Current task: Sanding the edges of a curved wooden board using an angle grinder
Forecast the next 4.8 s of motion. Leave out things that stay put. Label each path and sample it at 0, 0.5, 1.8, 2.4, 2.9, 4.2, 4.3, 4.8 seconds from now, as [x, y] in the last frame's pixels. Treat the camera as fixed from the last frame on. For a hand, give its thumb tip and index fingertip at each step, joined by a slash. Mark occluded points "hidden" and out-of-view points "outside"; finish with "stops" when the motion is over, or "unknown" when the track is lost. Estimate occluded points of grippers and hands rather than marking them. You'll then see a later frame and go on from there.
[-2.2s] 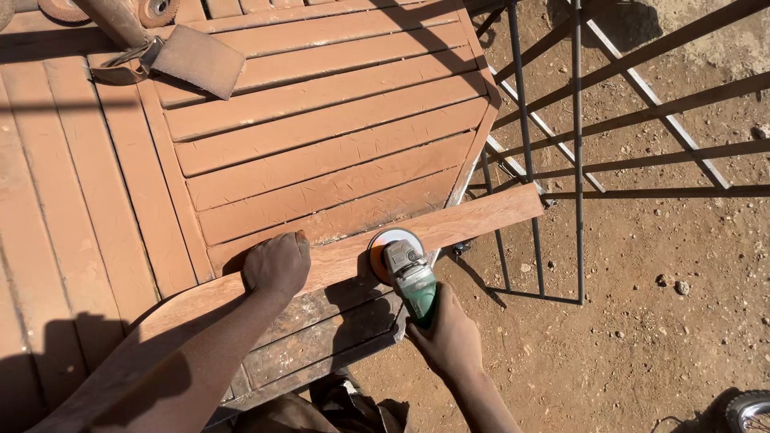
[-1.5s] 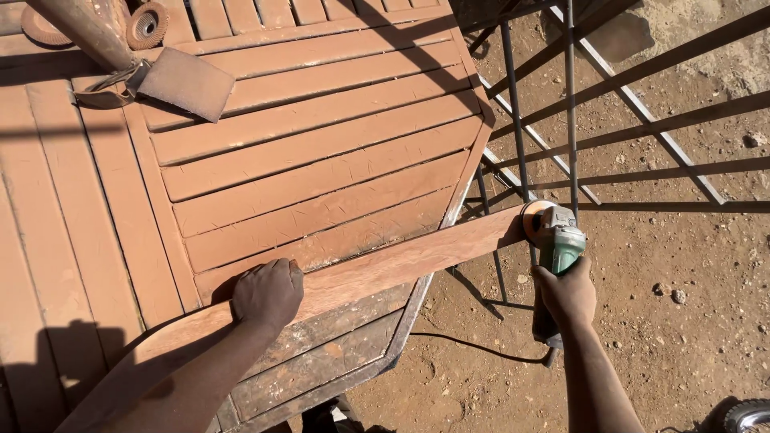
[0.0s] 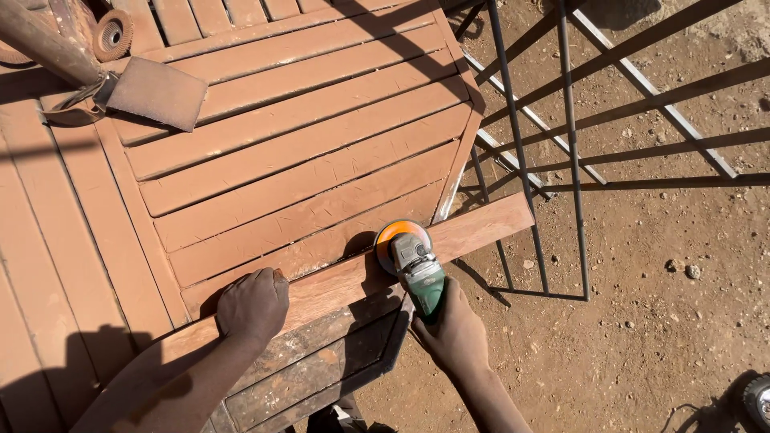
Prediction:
green angle grinder: [422, 280] [553, 245] [441, 277] [548, 253] [450, 265] [451, 270] [404, 280] [437, 266]
long curved wooden board: [174, 349] [172, 351] [190, 339] [191, 339] [196, 333] [112, 404] [114, 412] [120, 413]
left hand: [277, 273]/[274, 293] [280, 274]/[275, 291] [275, 274]/[271, 293] [276, 273]/[274, 289] [273, 273]/[272, 290] [241, 306]/[240, 304] [239, 305]/[240, 304] [213, 317]/[210, 317]
right hand: [412, 316]/[443, 292] [529, 265]/[563, 259] [438, 314]/[461, 285] [525, 265]/[558, 267] [446, 301]/[468, 277] [429, 292]/[466, 283] [390, 315]/[420, 294] [415, 288]/[452, 271]

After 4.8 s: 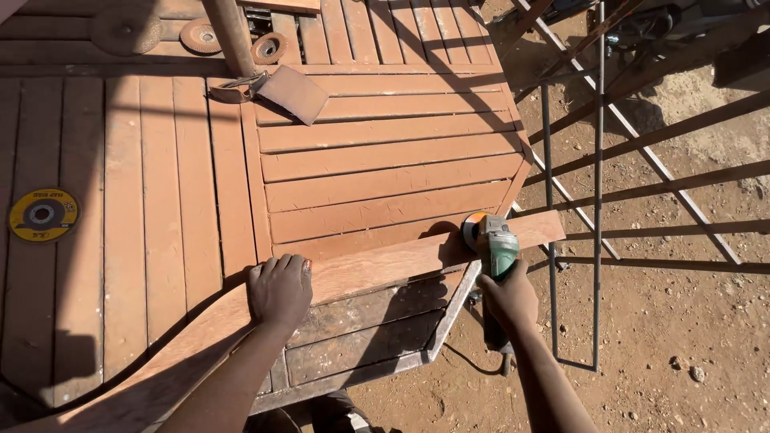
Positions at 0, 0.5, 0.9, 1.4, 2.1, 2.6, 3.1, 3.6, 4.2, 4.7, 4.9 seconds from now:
green angle grinder: [499, 262] [376, 269] [256, 319] [310, 328] [362, 291] [100, 428] outside outside outside outside outside
long curved wooden board: [217, 327] [217, 333] [200, 346] [195, 350] [200, 347] [186, 359] [166, 363] [138, 394] outside outside outside
left hand: [307, 267]/[301, 269] [218, 380]/[168, 322] outside/[72, 395] outside/[63, 409] outside/[62, 409] outside outside outside outside outside outside
right hand: [479, 277]/[510, 270] [361, 299]/[391, 281] [269, 359]/[283, 332] [288, 367]/[322, 351] [340, 320]/[378, 310] outside outside outside outside outside outside

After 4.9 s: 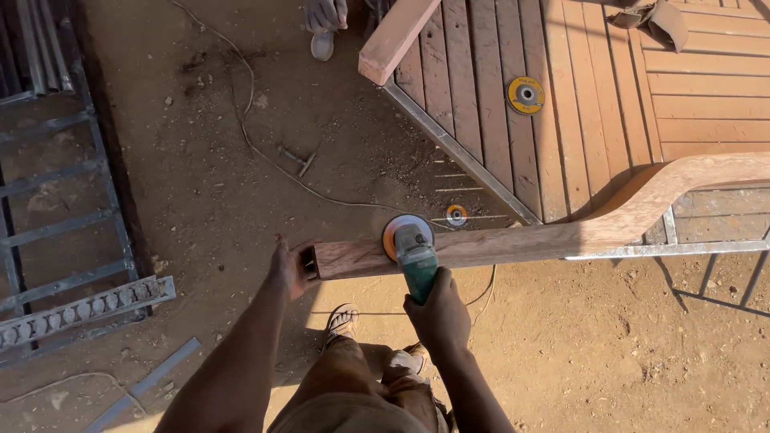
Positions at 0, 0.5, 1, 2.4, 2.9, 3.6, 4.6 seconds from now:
green angle grinder: [417, 265] [357, 278] [515, 306] [473, 262] [391, 263] [343, 252] [342, 291]
long curved wooden board: [626, 214] [614, 207] [615, 213] [609, 179] [595, 167] [578, 159] [592, 167]
left hand: [277, 239]/[318, 237] [271, 242]/[318, 242] [330, 248]/[328, 240] [330, 261]/[338, 270] [324, 253]/[336, 261] [320, 233]/[334, 236] [317, 232]/[339, 242]
right hand: [408, 302]/[438, 278] [355, 316]/[376, 294] [490, 318]/[521, 325] [455, 296]/[487, 282] [390, 306]/[413, 289] [342, 292]/[365, 269] [345, 334]/[368, 303]

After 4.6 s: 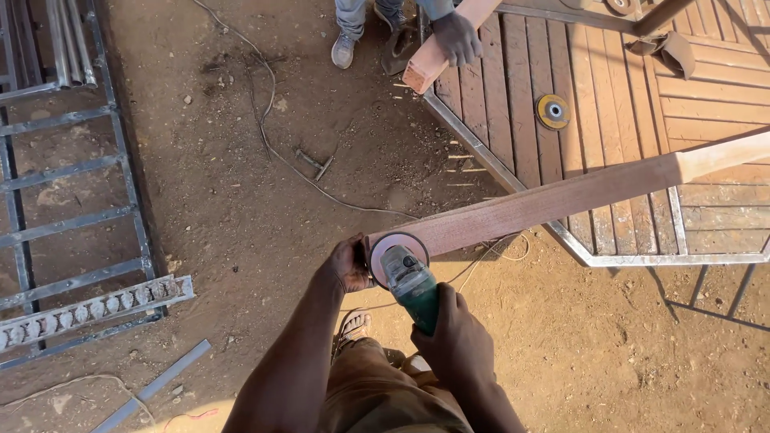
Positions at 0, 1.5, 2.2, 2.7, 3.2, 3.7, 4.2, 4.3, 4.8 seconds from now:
green angle grinder: [413, 289] [519, 242] [641, 200] [588, 199] [637, 197] [719, 186] [707, 172] [698, 174] [687, 180]
long curved wooden board: [640, 178] [645, 174] [644, 166] [624, 179] [642, 172] [655, 170] [640, 169] [640, 167] [628, 175]
left hand: [363, 234]/[384, 244] [355, 235]/[367, 248] [366, 215]/[362, 228] [364, 226]/[356, 236] [487, 243]/[455, 193] [504, 223]/[503, 194] [514, 229]/[502, 195] [535, 227]/[520, 192] [554, 224]/[541, 183]
right hand: [418, 330]/[438, 301] [516, 277]/[538, 253] [625, 222]/[652, 216] [598, 230]/[609, 207] [641, 229]/[654, 211] [702, 205]/[729, 198] [700, 198]/[719, 191] [693, 200]/[711, 190] [686, 210]/[706, 195]

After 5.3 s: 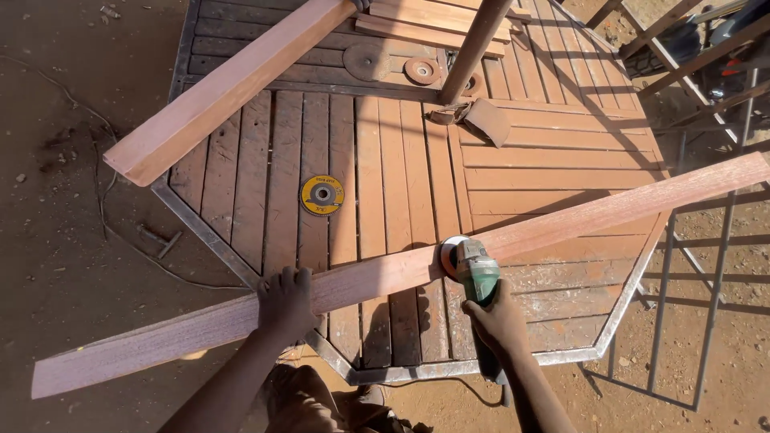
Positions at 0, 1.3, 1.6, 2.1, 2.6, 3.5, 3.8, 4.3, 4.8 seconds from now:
green angle grinder: [480, 284] [439, 291] [481, 284] [473, 292] [482, 311] [547, 276] [562, 327] [534, 368] [521, 352]
long curved wooden board: [403, 269] [407, 266] [408, 268] [410, 268] [409, 268] [406, 269] [402, 266] [396, 247] [391, 241]
left hand: [308, 308]/[305, 281] [318, 319]/[299, 279] [313, 318]/[301, 277] [313, 319]/[299, 278] [315, 320]/[299, 278] [317, 316]/[303, 275] [310, 305]/[320, 266] [307, 249]/[324, 222] [421, 264]/[400, 228]
right hand: [465, 303]/[493, 292] [446, 325]/[457, 293] [471, 303]/[495, 295] [467, 307]/[476, 289] [474, 333]/[490, 313] [534, 301]/[561, 290] [544, 343]/[560, 345] [508, 380]/[526, 387] [507, 368]/[489, 372]

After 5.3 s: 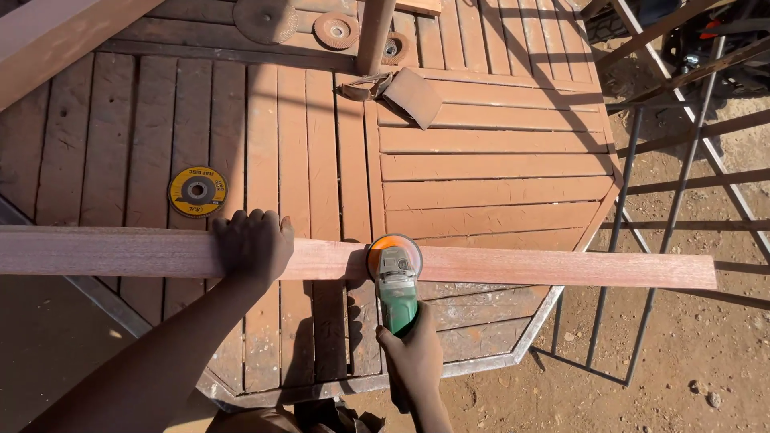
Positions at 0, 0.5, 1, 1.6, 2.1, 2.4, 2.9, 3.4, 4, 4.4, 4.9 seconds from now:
green angle grinder: [397, 301] [583, 295] [413, 270] [397, 272] [510, 303] [395, 294] [538, 324] [387, 301] [407, 291] [396, 292] [404, 297]
right hand: [381, 332]/[410, 312] [557, 301]/[592, 315] [396, 296]/[426, 287] [380, 301]/[412, 289] [481, 316]/[517, 321] [380, 327]/[411, 303] [510, 334]/[546, 342] [374, 335]/[405, 310] [385, 317]/[421, 300] [376, 318]/[413, 302] [380, 320]/[414, 316]

